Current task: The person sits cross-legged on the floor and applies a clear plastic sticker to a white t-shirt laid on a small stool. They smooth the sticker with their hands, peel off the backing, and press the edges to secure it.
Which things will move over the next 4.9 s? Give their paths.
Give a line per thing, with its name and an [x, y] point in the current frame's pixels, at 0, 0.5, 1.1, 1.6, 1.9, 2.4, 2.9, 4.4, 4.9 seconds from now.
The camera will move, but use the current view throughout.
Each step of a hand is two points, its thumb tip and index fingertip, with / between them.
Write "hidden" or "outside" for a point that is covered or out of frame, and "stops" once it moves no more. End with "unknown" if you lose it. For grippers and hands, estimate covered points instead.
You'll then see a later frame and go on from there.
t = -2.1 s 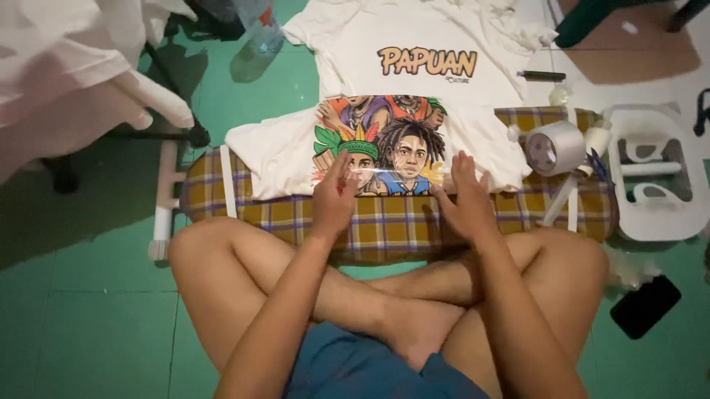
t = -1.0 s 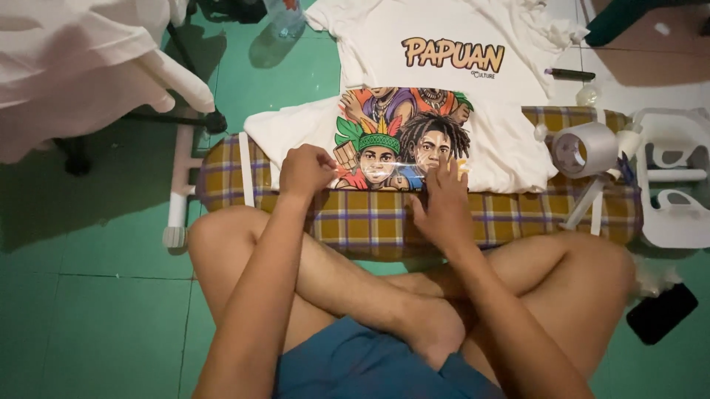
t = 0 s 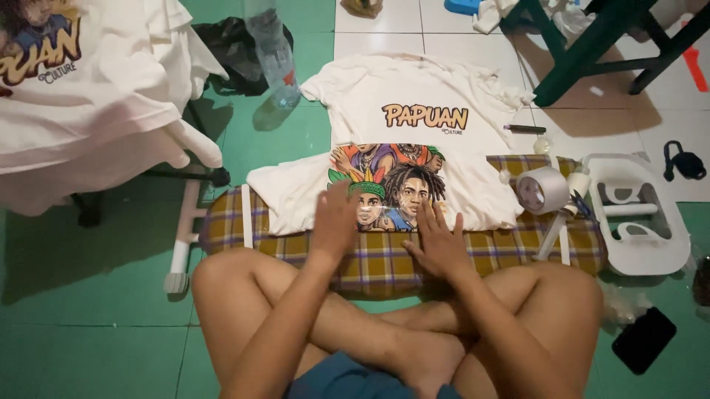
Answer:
left hand: [345, 216]/[360, 192] [410, 248]/[391, 212] [410, 251]/[392, 212] [400, 234]/[392, 207] [422, 220]/[423, 191] [432, 239]/[428, 197] [448, 230]/[438, 225] [444, 263]/[433, 215] [435, 255]/[430, 212]
right hand: [402, 241]/[417, 209] [414, 244]/[438, 210] [419, 243]/[440, 210] [411, 238]/[432, 210] [433, 221]/[442, 202] [432, 228]/[441, 210] [450, 219]/[449, 209] [442, 221]/[454, 220] [437, 216]/[441, 213]

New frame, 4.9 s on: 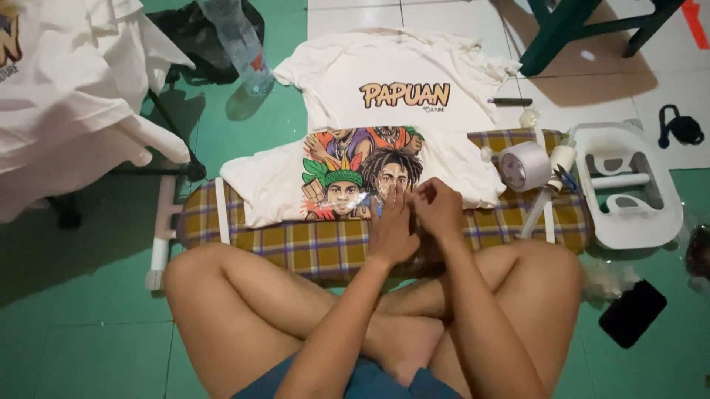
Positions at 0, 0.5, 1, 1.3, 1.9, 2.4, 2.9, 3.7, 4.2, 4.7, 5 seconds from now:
left hand: [414, 237]/[408, 193] [434, 208]/[421, 208] [423, 202]/[417, 205] [420, 202]/[414, 207] [422, 244]/[408, 199] [421, 243]/[404, 196] [391, 237]/[348, 201] [318, 191]/[291, 194] [286, 204]/[291, 192] [292, 212]/[290, 208] [293, 206]/[283, 208]
right hand: [415, 197]/[418, 193] [436, 200]/[436, 196] [428, 200]/[429, 188] [429, 202]/[428, 189] [423, 194]/[430, 194] [417, 199]/[420, 198] [416, 202]/[418, 201] [419, 201]/[422, 200] [415, 206]/[421, 203] stops

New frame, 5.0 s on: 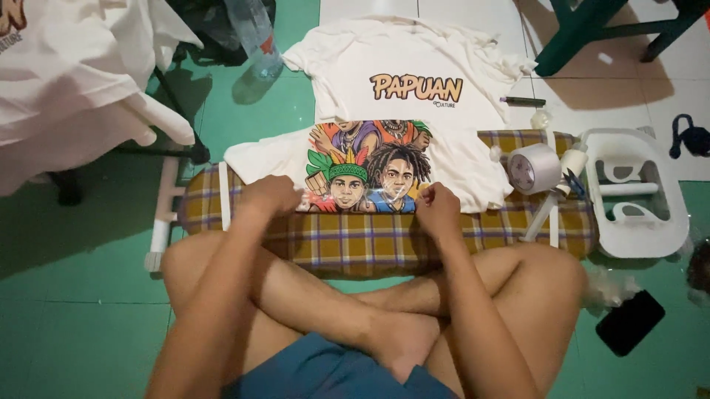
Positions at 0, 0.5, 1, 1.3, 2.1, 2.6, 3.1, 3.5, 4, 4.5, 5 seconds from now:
left hand: [297, 195]/[287, 196] [425, 215]/[421, 203] [426, 204]/[419, 203] [423, 200]/[419, 202] [421, 201]/[416, 203] [426, 224]/[411, 194] [425, 232]/[412, 193] [425, 241]/[409, 194] [422, 230]/[413, 204] [429, 193]/[419, 203] [427, 203]/[417, 201]
right hand: [419, 202]/[425, 199] [423, 196]/[426, 196] [433, 194]/[428, 197] [441, 209]/[425, 203] [426, 221]/[423, 181] [429, 228]/[425, 182] [428, 225]/[422, 183] [426, 224]/[423, 182] [429, 222]/[422, 183] [432, 225]/[419, 185] [432, 224]/[423, 180]

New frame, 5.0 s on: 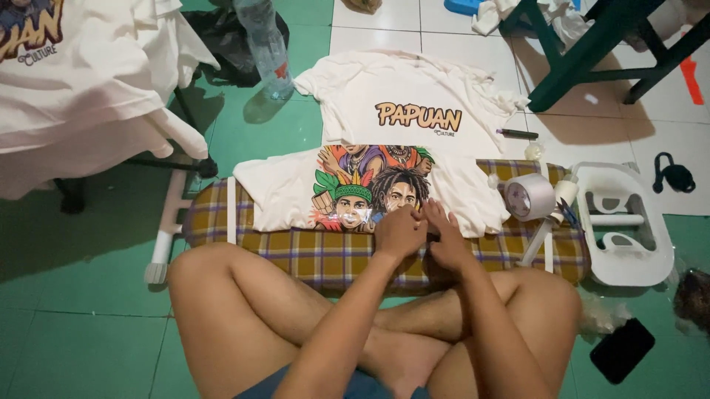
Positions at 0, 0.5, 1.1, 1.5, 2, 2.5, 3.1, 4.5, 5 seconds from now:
clear plastic adhesive strip: [367, 217] [368, 217] [364, 217] [365, 214] [361, 216] [367, 218] [365, 218] [342, 216] [287, 212]
left hand: [430, 224]/[420, 223] [422, 224]/[420, 228] [420, 223]/[408, 224] [396, 225]/[389, 227] [397, 228]/[396, 223] [409, 268]/[396, 220] [400, 219]/[400, 217] [301, 214]/[300, 195] [238, 210]/[242, 202]
right hand: [433, 246]/[425, 203] [433, 247]/[428, 202] [412, 240]/[424, 206] [409, 238]/[423, 204] [404, 238]/[416, 205] [411, 226]/[412, 217] [418, 239]/[408, 219] [393, 226]/[383, 211] [360, 231]/[380, 199]

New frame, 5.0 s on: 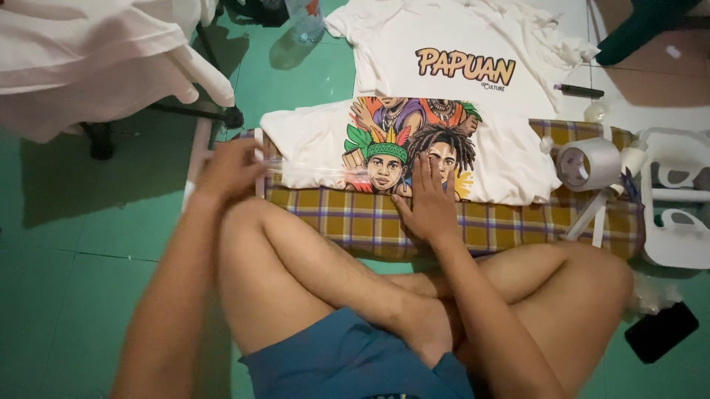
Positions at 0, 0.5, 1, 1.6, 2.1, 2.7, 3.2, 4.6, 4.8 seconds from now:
clear plastic adhesive strip: [316, 171] [195, 155] [418, 180] [395, 159] [369, 168] [393, 179] [496, 153] [531, 127] [540, 120]
left hand: [265, 166]/[269, 158] [130, 165]/[138, 142] [397, 160]/[439, 157] [346, 134]/[372, 120] [328, 137]/[367, 124] [338, 157]/[349, 121] [345, 145]/[331, 119] [349, 117]/[343, 121] [348, 107]/[343, 113]
right hand: [392, 195]/[416, 161] [395, 200]/[419, 157] [458, 174]/[430, 162] [450, 218]/[443, 188] [418, 197]/[414, 193] [475, 196]/[472, 202] [541, 167]/[500, 171] [555, 132]/[509, 123] [563, 119]/[512, 110]

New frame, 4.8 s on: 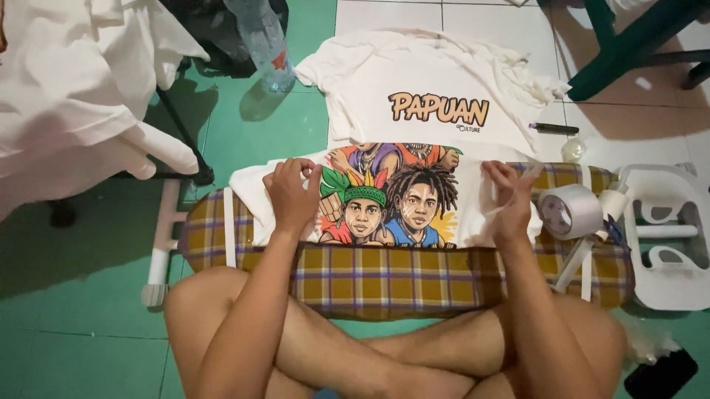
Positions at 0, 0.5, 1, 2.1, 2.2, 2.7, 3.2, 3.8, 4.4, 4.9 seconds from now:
clear plastic adhesive strip: [516, 177] [500, 150] [506, 154] [457, 177] [462, 177] [471, 177] [469, 173] [466, 170] [442, 188] [390, 201]
left hand: [319, 168]/[314, 173] [320, 146]/[314, 152] [334, 154]/[325, 147] [406, 233]/[400, 186] [399, 229]/[391, 185] [313, 186]/[303, 179] [305, 174]/[303, 176] [358, 194]/[353, 178] [404, 235]/[397, 202] [387, 222]/[388, 216]
right hand: [539, 180]/[487, 165] [514, 161]/[490, 147] [514, 169]/[493, 150] [439, 205]/[433, 176] [449, 207]/[443, 182] [479, 181]/[456, 188] [485, 180]/[457, 187] [466, 188]/[447, 191] [435, 207]/[428, 221] [401, 248]/[395, 243]

